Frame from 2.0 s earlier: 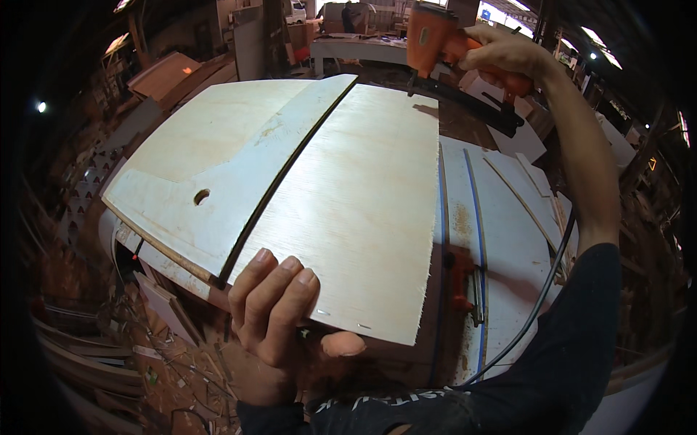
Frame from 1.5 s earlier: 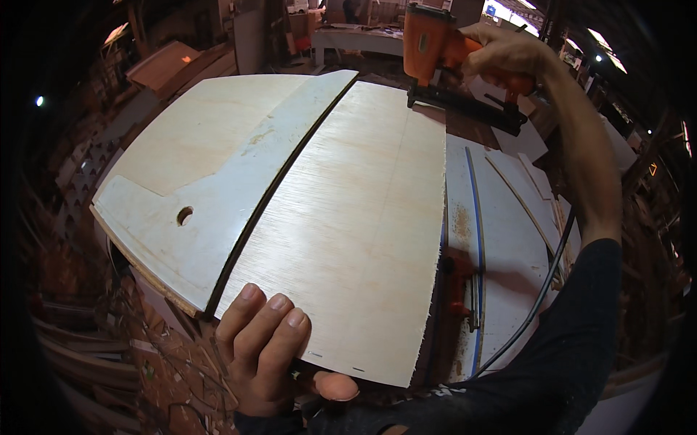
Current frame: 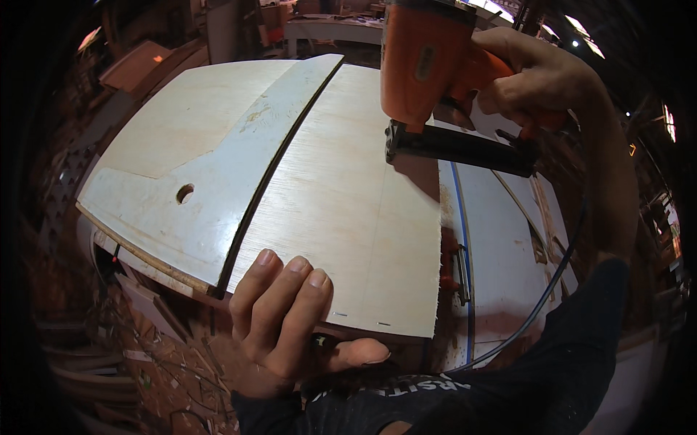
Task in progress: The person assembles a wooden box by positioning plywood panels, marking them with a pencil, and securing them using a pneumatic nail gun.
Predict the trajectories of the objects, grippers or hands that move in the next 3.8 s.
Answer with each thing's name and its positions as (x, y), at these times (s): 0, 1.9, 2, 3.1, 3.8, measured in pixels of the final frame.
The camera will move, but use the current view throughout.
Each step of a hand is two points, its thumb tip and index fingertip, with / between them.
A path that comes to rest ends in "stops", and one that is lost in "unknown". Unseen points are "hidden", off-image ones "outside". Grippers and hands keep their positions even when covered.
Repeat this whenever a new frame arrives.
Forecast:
orange and black nail gun: (446, 87) (445, 163) (454, 160) (498, 305) (498, 305)
L-shaped wooden try square: (223, 174) (223, 174) (223, 174) outside (552, 228)
left hand: (386, 356)/(317, 281) (387, 343)/(320, 275) (387, 340)/(320, 273) unknown
right hand: (487, 104)/(460, 79) (546, 204)/(493, 134) (553, 204)/(501, 133) (510, 261)/(532, 248) (539, 278)/(538, 274)

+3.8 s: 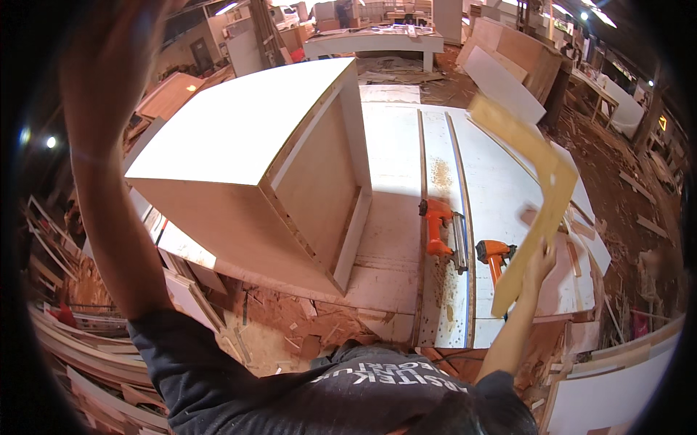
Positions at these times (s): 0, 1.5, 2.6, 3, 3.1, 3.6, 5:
plywood box: (272, 174) (246, 172) (301, 130) (300, 143) (306, 155) (301, 194) (288, 181)
L-shaped wooden try square: (553, 179) (531, 275) stops
dark pencil: hidden (150, 204) hidden hidden hidden hidden (164, 147)
left hand: (186, 6)/outside (140, 181)/(153, 180) (173, 34)/(181, 34) (178, 22)/(187, 16) (183, 18)/(191, 13) outside (171, 133)/(168, 121)
right hand: (544, 237)/(545, 235) (365, 257)/(390, 242) (399, 269)/(443, 230) (336, 304)/(404, 266) (326, 319)/(399, 284) (275, 377)/(340, 371) (277, 284)/(293, 275)

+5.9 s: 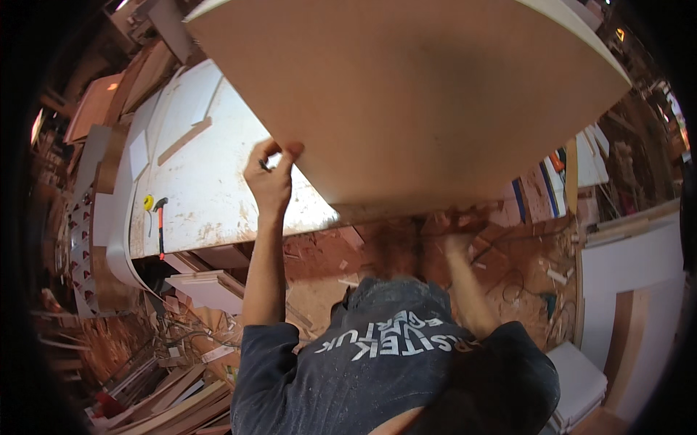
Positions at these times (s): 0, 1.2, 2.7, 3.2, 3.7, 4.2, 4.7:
plywood box: (408, 103) (428, 63) (516, 116) (427, 49) (413, 53) (354, 46) (381, 46)
dark pencil: (265, 165) (330, 210) hidden hidden hidden hidden hidden
left hand: (294, 147)/(283, 139) (353, 198)/(345, 191) (264, 201)/(292, 189) (260, 38)/(268, 40) outside (234, 36)/(251, 45) (237, 98)/(247, 106)
right hand: (446, 204)/(474, 197) (491, 153)/(537, 153) unknown

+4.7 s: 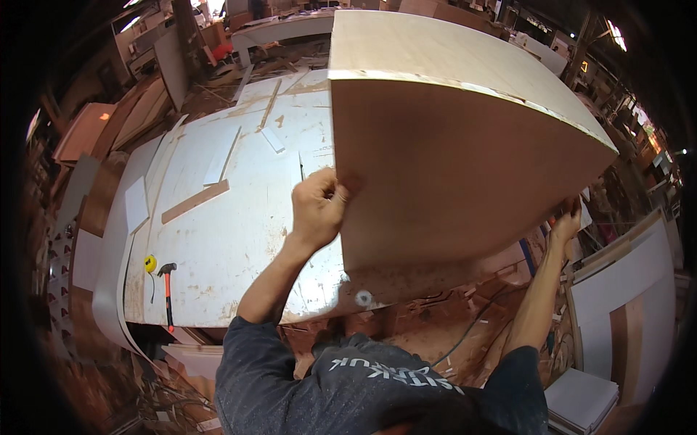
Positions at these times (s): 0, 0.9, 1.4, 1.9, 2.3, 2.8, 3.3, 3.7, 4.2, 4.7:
plywood box: (452, 141) (378, 125) (415, 117) (404, 103) (361, 87) (391, 95) (373, 99) (387, 107) (372, 104) (415, 120)
left hand: (357, 181)/(350, 188) (436, 116)/(400, 46) (431, 101)/(480, 109) (410, 74)/(468, 79) (379, 118)/(332, 39) (423, 63)/(489, 61) (439, 129)/(412, 60) (443, 143)/(418, 73) (446, 139)/(418, 74) (433, 127)/(413, 62)
right hand: (570, 196)/(573, 192) (472, 156)/(499, 139) (464, 160)/(495, 146) (460, 155)/(492, 140) (456, 152)/(487, 141) (460, 151)/(495, 140) (442, 158)/(492, 143) (656, 226)/(637, 87) (616, 136)/(542, 69) (598, 194)/(599, 146)

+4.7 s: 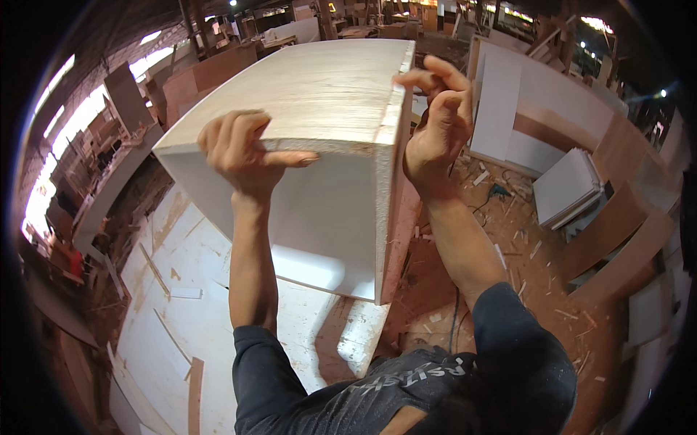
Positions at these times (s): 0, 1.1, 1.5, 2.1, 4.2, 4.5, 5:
plywood box: (305, 163) (320, 186) (328, 164) (301, 184) stops
brown plywood strip: (195, 396) (195, 396) (195, 396) (195, 396) (282, 232) (283, 179) (284, 151)
left hand: (320, 156)/(261, 126) (315, 336)/(249, 323) (396, 260)/(356, 248) (364, 280)/(343, 278) (256, 233)/(281, 231) (211, 167)/(244, 166) (202, 139)/(221, 134)
right hand: (455, 94)/(427, 66) (416, 210)/(417, 213) (419, 155)/(415, 155) (413, 157)/(417, 147) (312, 299)/(308, 258) (359, 239)/(370, 201) (371, 176)/(403, 112)

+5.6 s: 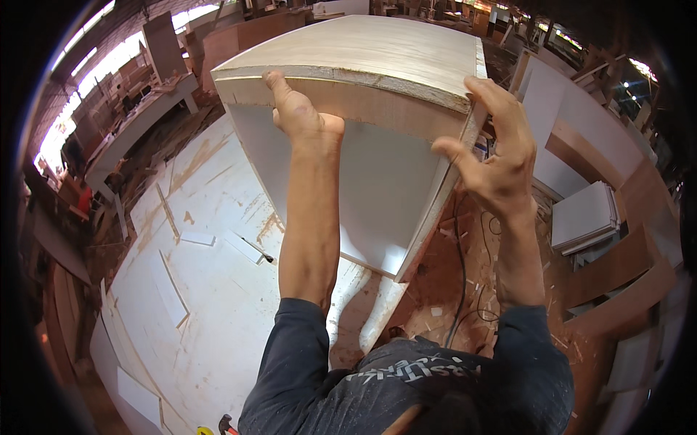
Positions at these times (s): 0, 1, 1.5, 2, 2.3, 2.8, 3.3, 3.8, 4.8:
brown plywood strip: (351, 101) (353, 98) (341, 102) (337, 100) (337, 102) (349, 98) (361, 98) (350, 96) (298, 111)
left hand: (265, 76)/(285, 65) (270, 75)/(291, 58) (270, 73)/(297, 56) (270, 72)/(296, 54) (293, 76)/(316, 57) (348, 79)/(361, 68) (346, 78)/(360, 66) (347, 78)/(359, 68) (256, 71)/(274, 55)
right hand: (449, 134)/(467, 82) (467, 116)/(474, 91) (465, 115)/(473, 92) (440, 137)/(450, 83) (441, 134)/(451, 84) (443, 135)/(456, 88) (460, 108)/(459, 89) (460, 104)/(460, 91) (447, 129)/(442, 77)

